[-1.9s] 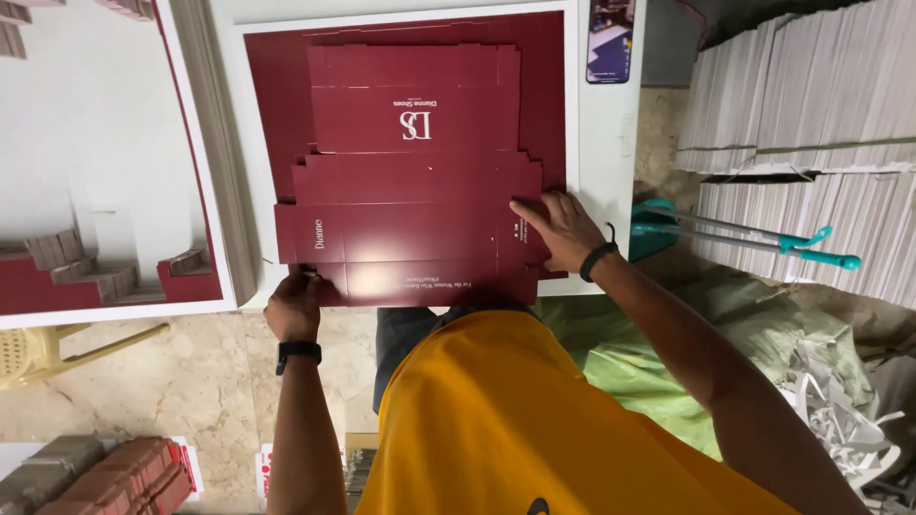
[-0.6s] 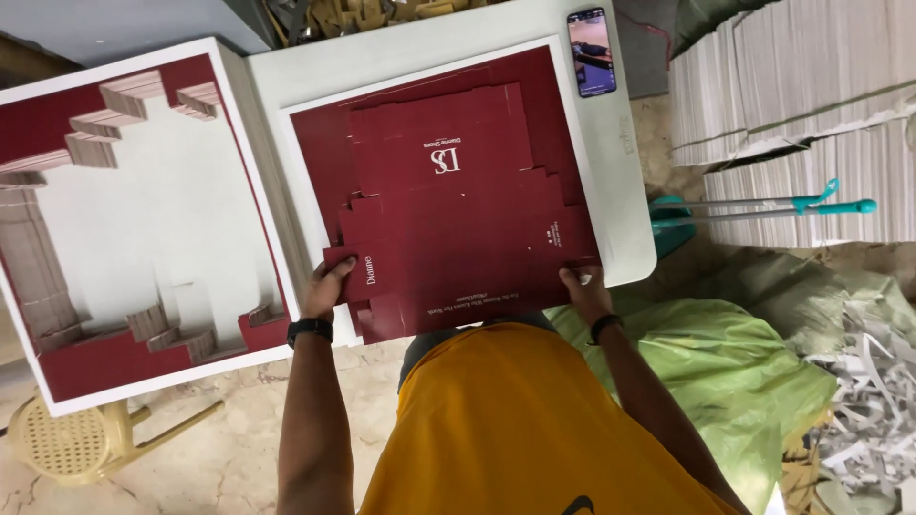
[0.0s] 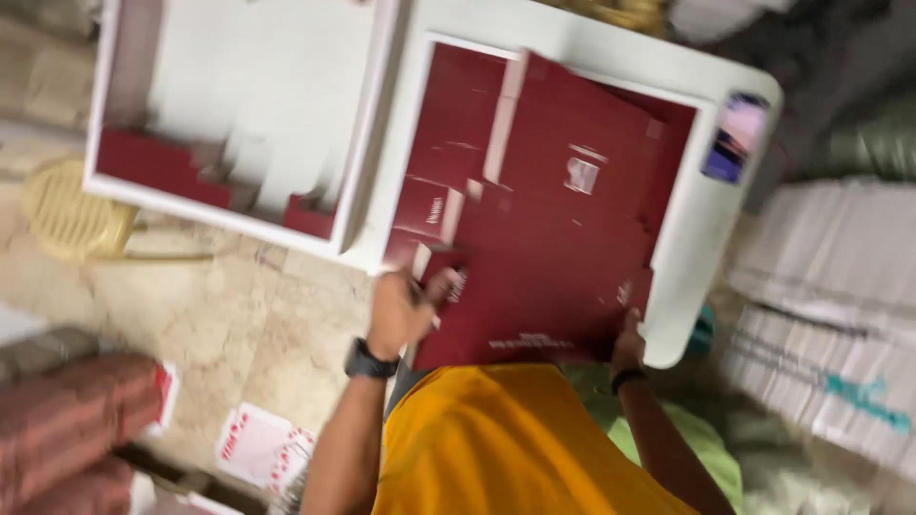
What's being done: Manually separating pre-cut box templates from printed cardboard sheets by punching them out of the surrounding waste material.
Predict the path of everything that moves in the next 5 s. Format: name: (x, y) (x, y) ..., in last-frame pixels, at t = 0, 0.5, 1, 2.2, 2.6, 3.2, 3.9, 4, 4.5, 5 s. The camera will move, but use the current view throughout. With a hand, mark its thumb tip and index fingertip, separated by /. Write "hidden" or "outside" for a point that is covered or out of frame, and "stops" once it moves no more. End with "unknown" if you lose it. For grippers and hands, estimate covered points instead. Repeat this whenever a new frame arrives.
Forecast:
bunch of maroon cut-out box templates: (551, 229) (430, 339) outside outside outside outside outside outside outside outside
left hand: (452, 271)/(431, 289) outside outside outside outside outside outside outside outside outside
right hand: (634, 298)/(618, 324) (534, 289)/(533, 269) (228, 390)/(262, 368) outside outside outside outside outside outside outside

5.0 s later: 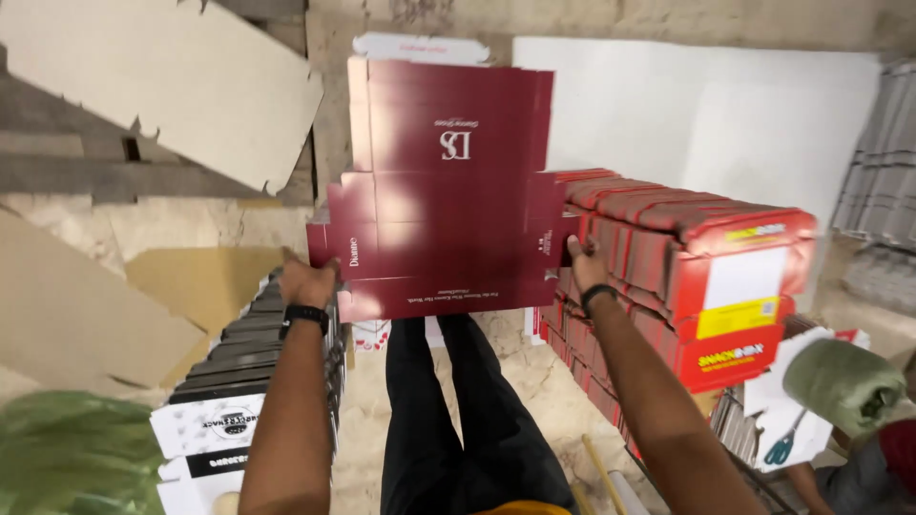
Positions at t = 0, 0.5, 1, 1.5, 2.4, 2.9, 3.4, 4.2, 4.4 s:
left hand: (330, 258)/(287, 248) (382, 397)/(369, 378) outside outside outside outside outside outside outside
right hand: (567, 235)/(585, 238) (549, 428)/(540, 425) (584, 399)/(584, 381) (525, 471)/(523, 449) outside outside outside outside outside

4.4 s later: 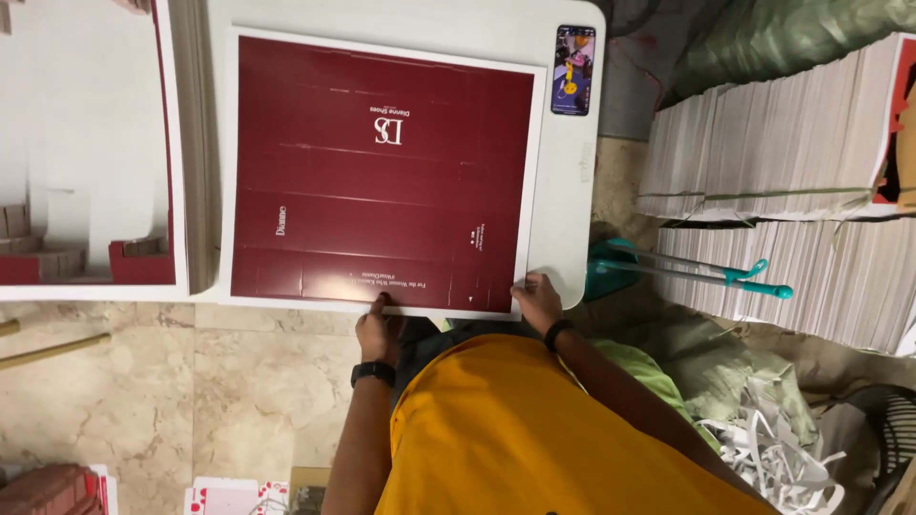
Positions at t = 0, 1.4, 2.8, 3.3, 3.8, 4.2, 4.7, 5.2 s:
stack of white-bordered maroon printed sheets: (378, 175) (386, 188) (421, 180) (400, 171) (398, 167) (401, 171) (400, 176) (411, 173)
left hand: (382, 294)/(383, 306) (395, 309)/(394, 311) (471, 274)/(464, 230) (269, 278)/(231, 288) (295, 338)/(234, 294) (268, 325)/(236, 306) (261, 333)/(233, 303) (488, 300)/(497, 227)
right hand: (509, 288)/(527, 279) (421, 305)/(407, 230) (533, 309)/(539, 315) (530, 306)/(537, 311) (514, 320)/(542, 288) (519, 324)/(531, 310) (517, 322)/(539, 307) (547, 291)/(531, 301)

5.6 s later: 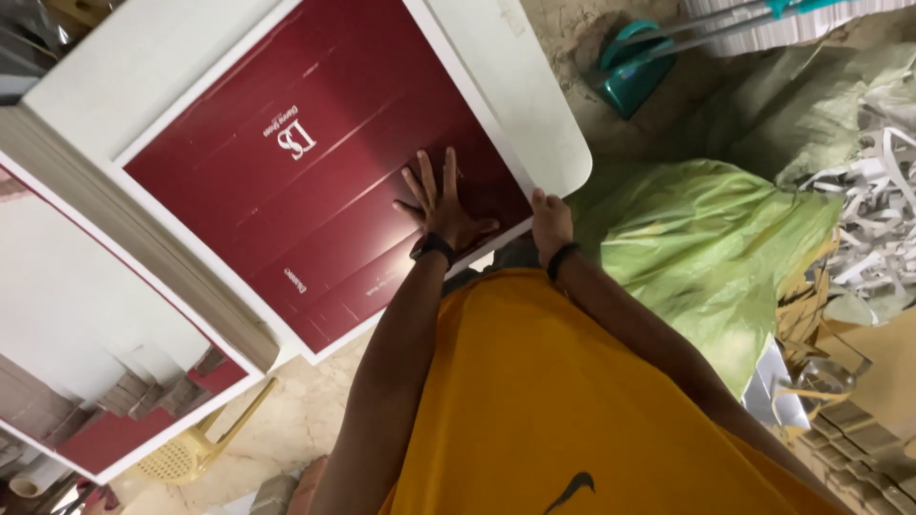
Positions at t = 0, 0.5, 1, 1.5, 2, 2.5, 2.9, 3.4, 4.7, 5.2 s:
left hand: (500, 223)/(449, 150) (508, 222)/(447, 151) (502, 221)/(446, 152) (484, 214)/(448, 153) (504, 223)/(447, 150) (497, 216)/(447, 151) (496, 204)/(450, 150) (489, 207)/(451, 147) (440, 133)/(347, 102) (439, 130)/(343, 103)
right hand: (539, 188)/(539, 201) (532, 189)/(529, 210) (506, 190)/(521, 205) (505, 200)/(523, 218) (510, 188)/(525, 193) (489, 196)/(519, 202) (510, 189)/(529, 189) (462, 207)/(490, 212) (430, 92)/(450, 94) (423, 96)/(445, 89)

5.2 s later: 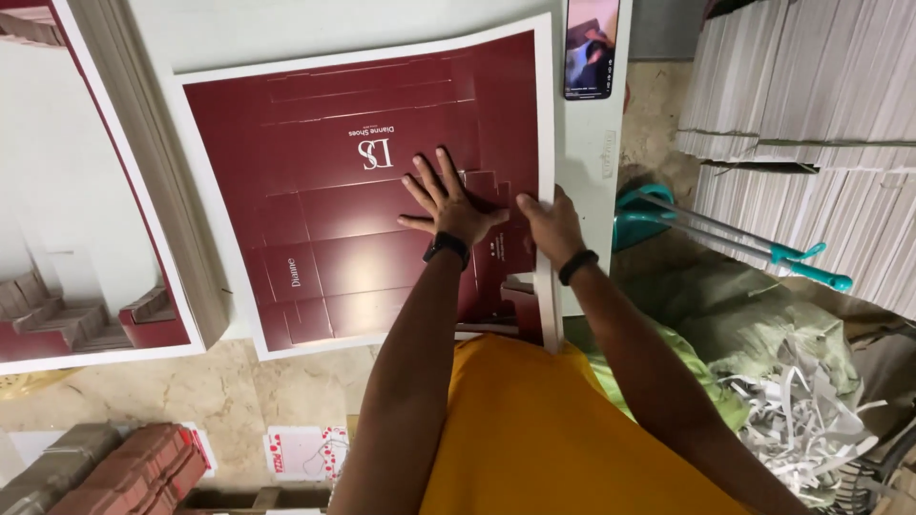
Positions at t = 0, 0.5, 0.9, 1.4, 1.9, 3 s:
left hand: (505, 217)/(437, 149) (510, 207)/(435, 147) (506, 214)/(434, 152) (475, 102)/(373, 54) (468, 102)/(370, 49) (423, 135)/(385, 104)
right hand: (514, 190)/(529, 189) (510, 186)/(531, 177) (515, 189)/(526, 186) (529, 178)/(532, 175) (483, 110)/(518, 133) (460, 160)/(503, 174)

